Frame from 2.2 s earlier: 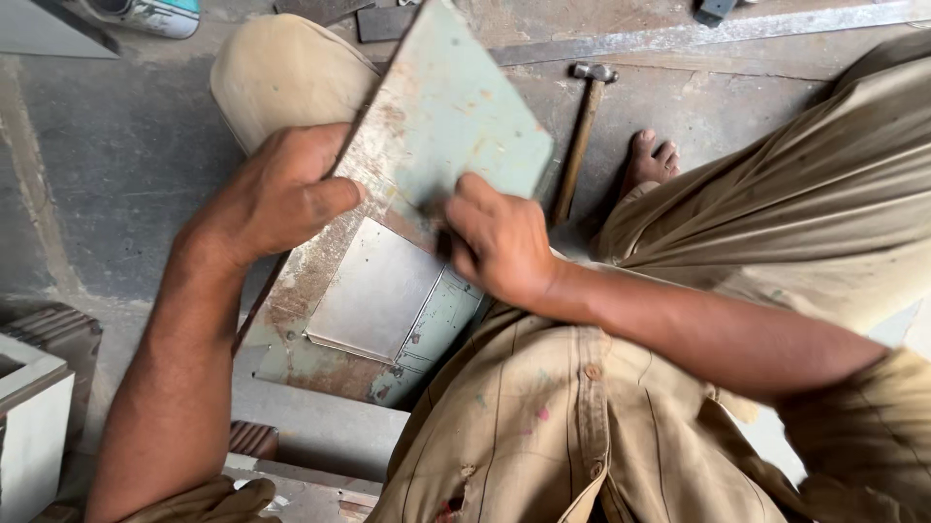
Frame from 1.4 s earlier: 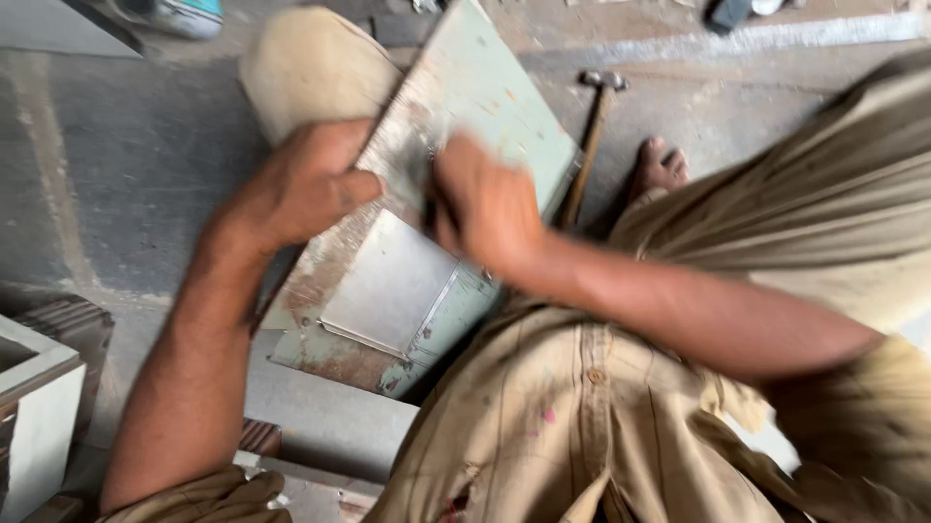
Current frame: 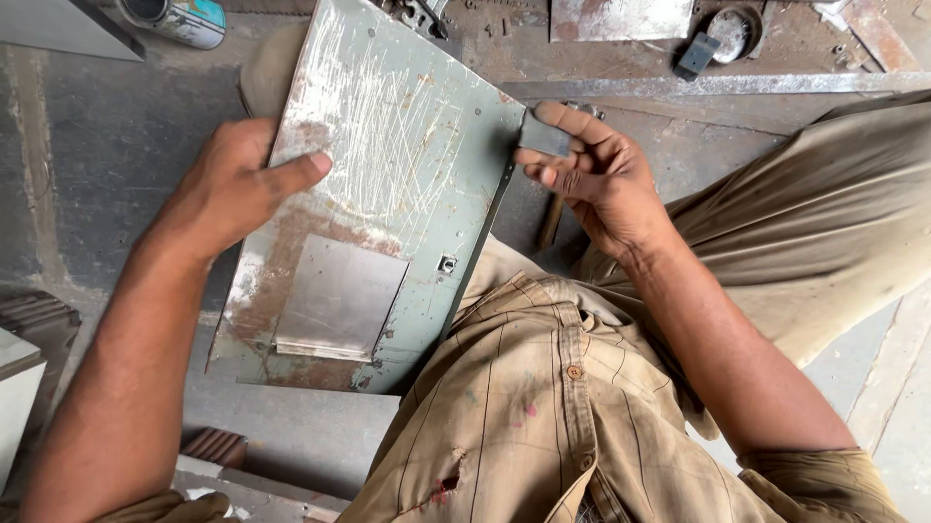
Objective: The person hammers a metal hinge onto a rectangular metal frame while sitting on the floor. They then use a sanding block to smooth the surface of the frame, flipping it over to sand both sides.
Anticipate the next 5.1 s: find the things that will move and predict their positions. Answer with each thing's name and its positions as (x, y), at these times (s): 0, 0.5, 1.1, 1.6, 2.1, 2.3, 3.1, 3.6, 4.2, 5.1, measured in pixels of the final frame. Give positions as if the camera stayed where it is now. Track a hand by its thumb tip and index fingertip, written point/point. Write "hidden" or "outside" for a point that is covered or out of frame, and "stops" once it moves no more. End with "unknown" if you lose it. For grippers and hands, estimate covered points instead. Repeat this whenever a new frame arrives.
small gray sanding block: (544, 137) (481, 178) (485, 158) (470, 204) (482, 176) (521, 111) (437, 207) (467, 148) (458, 87) (423, 131)
left hand: (322, 166)/(322, 159) (343, 159)/(349, 149) (340, 162)/(341, 176) (333, 167)/(340, 171) (333, 163)/(343, 164) (333, 165)/(346, 164) (337, 162)/(345, 168) (337, 158)/(345, 165) (336, 161)/(346, 164) (343, 154)/(342, 171)
right hand: (553, 160)/(550, 107) (482, 174)/(487, 168) (486, 167)/(489, 185) (483, 177)/(496, 188) (486, 162)/(491, 159) (500, 143)/(507, 146) (447, 179)/(458, 186) (460, 155)/(475, 159) (451, 127)/(458, 138) (427, 147)/(441, 151)

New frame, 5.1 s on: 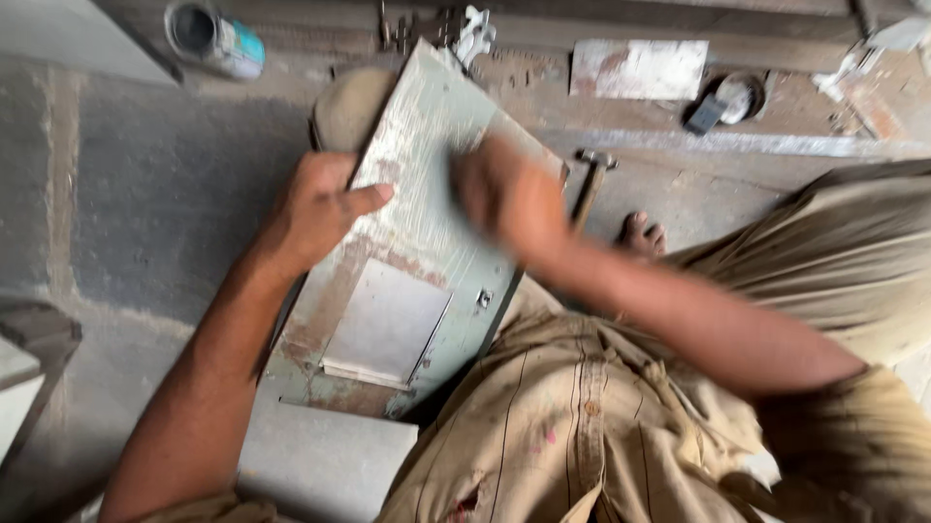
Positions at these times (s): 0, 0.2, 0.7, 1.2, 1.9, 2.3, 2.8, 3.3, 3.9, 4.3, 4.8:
small gray sanding block: (461, 171) (424, 227) (433, 120) (420, 215) (502, 171) (515, 194) (475, 277) (477, 228) (484, 229) (475, 283) (455, 267)
left hand: (387, 188)/(384, 203) (386, 164)/(369, 201) (371, 135)/(348, 196) (375, 133)/(355, 190) (371, 143)/(343, 203) (370, 145)/(341, 207) (372, 147)/(354, 196) (370, 148)/(359, 171) (375, 140)/(362, 172) (379, 142)/(350, 205) (388, 138)/(362, 199)
right hand: (464, 186)/(476, 190) (444, 203)/(441, 210) (430, 166)/(435, 165) (442, 207)/(436, 214) (494, 206)/(503, 212) (503, 227)/(510, 229) (497, 260)/(481, 262) (497, 254)/(481, 255) (493, 268)/(488, 262) (486, 287)/(471, 270) (479, 280)/(456, 263)

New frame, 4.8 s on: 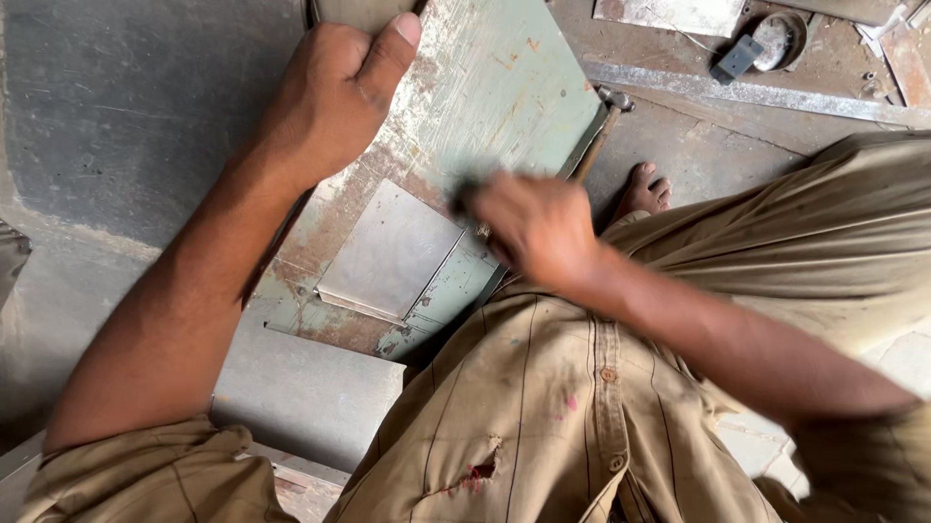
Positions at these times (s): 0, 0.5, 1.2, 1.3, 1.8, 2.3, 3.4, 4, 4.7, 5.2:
rusty green metal panel: (429, 171) (426, 183) (434, 170) (426, 173) (395, 168) (389, 175) (385, 176) (389, 175) stops
small gray sanding block: (467, 199) (429, 147) (509, 195) (545, 151) (575, 158) (578, 152) (520, 161) (522, 151) (539, 132) (546, 110)
left hand: (406, 31)/(367, 109) (406, 30)/(361, 109) (429, 91)/(393, 113) (411, 92)/(387, 105) (365, 104)/(359, 84) (372, 95)/(370, 75) (372, 88)/(355, 92) stops
right hand: (490, 217)/(469, 194) (474, 192)/(455, 176) (535, 206)/(520, 186) (544, 171)/(543, 156) (587, 156)/(585, 121) (567, 156)/(567, 146) (513, 177)/(523, 196) (515, 155)/(525, 156) (522, 146)/(531, 153) (523, 126)/(533, 129)

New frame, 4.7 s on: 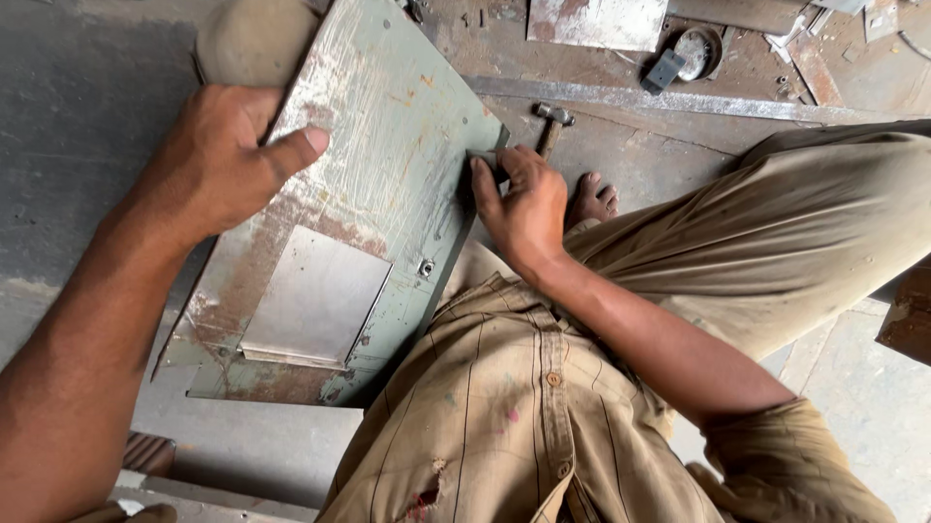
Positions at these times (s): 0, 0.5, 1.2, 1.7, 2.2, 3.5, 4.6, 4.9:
small gray sanding block: (489, 163) (493, 143) (452, 195) (455, 157) (439, 190) (463, 132) (430, 162) (452, 138)
left hand: (324, 139)/(317, 139) (323, 137)/(315, 139) (326, 134)/(326, 125) (318, 129)/(310, 131) (320, 128)/(314, 126) (335, 131)/(313, 124) (336, 130)/(297, 130) (333, 125)/(313, 121)
right hand: (474, 177)/(483, 182) (473, 159)/(482, 160) (459, 170)/(468, 174) (445, 174)/(456, 173) (446, 173)/(459, 175) (457, 134)/(468, 148) (454, 163)/(441, 163) (454, 159)/(453, 140)

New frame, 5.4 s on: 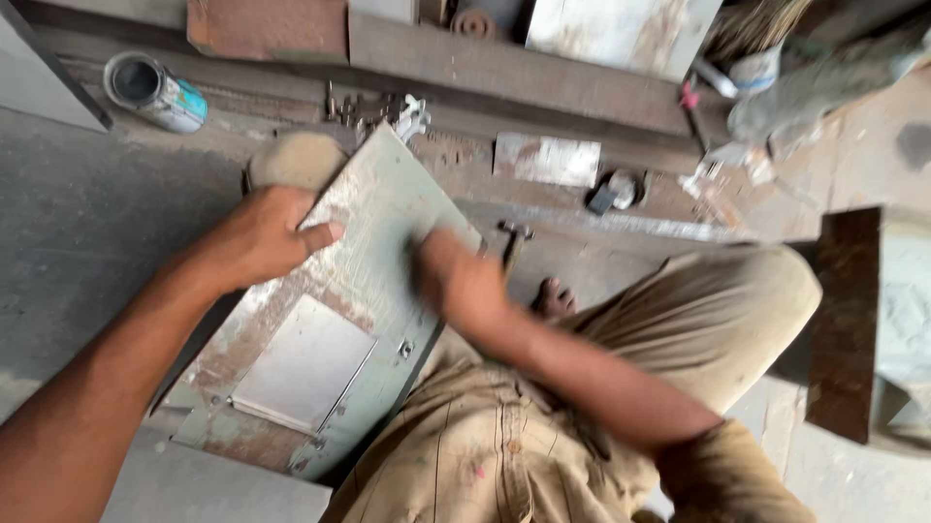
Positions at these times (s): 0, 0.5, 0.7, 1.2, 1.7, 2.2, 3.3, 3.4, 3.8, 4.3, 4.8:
rusty green metal panel: (337, 302) (340, 297) (351, 291) (344, 294) (339, 293) hidden (346, 295) (348, 295) (351, 293) (349, 294) (295, 218)
small gray sanding block: (422, 257) (417, 244) (417, 240) (387, 280) (425, 225) (401, 304) (386, 236) (404, 301) (400, 298) (402, 304) (482, 174)
right hand: (431, 259)/(428, 241) (419, 255)/(423, 244) (419, 251)/(421, 244) (411, 264)/(415, 258) (425, 272)/(430, 263) (423, 309)/(413, 292) (406, 283)/(395, 257) (405, 301)/(392, 278) (403, 305)/(389, 276) (405, 306)/(386, 280) (471, 152)/(471, 157)

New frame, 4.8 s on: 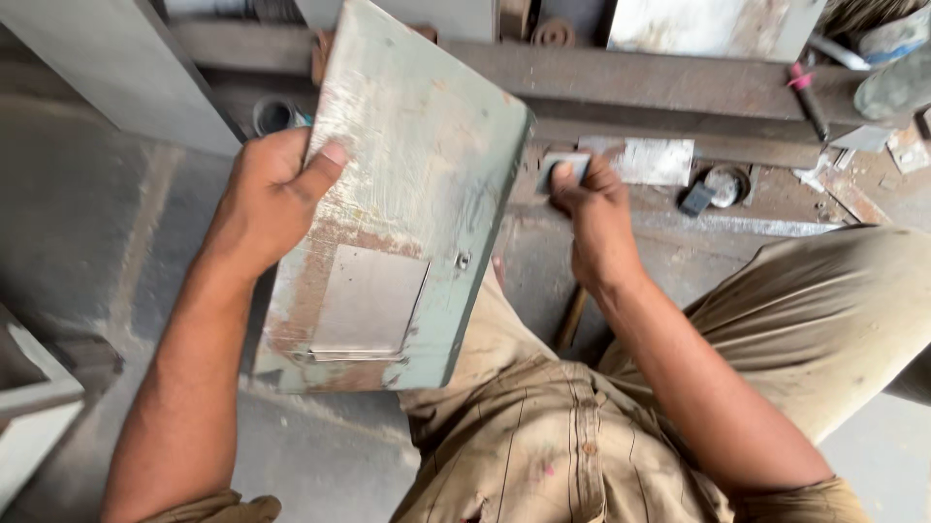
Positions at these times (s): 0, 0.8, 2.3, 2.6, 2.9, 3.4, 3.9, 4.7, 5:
rusty green metal panel: (396, 215) (583, 224) (538, 241) (536, 230) (530, 229) (531, 240) (540, 233) stops
small gray sanding block: (561, 171) (641, 167) (551, 206) (499, 226) (487, 246) (510, 183) (482, 248) (481, 243) (487, 230)
left hand: (351, 152)/(354, 166) (550, 136)/(547, 132) (477, 192)/(498, 182) (474, 187)/(492, 182) (470, 197)/(484, 190) (469, 186)/(492, 184) stops
right hand: (551, 151)/(551, 157) (623, 160)/(612, 163) (547, 211)/(546, 205) (513, 226)/(507, 201) (499, 251)/(478, 219) (508, 232)/(495, 204) (507, 246)/(484, 216) (513, 234)/(493, 200) (511, 232)/(494, 196)

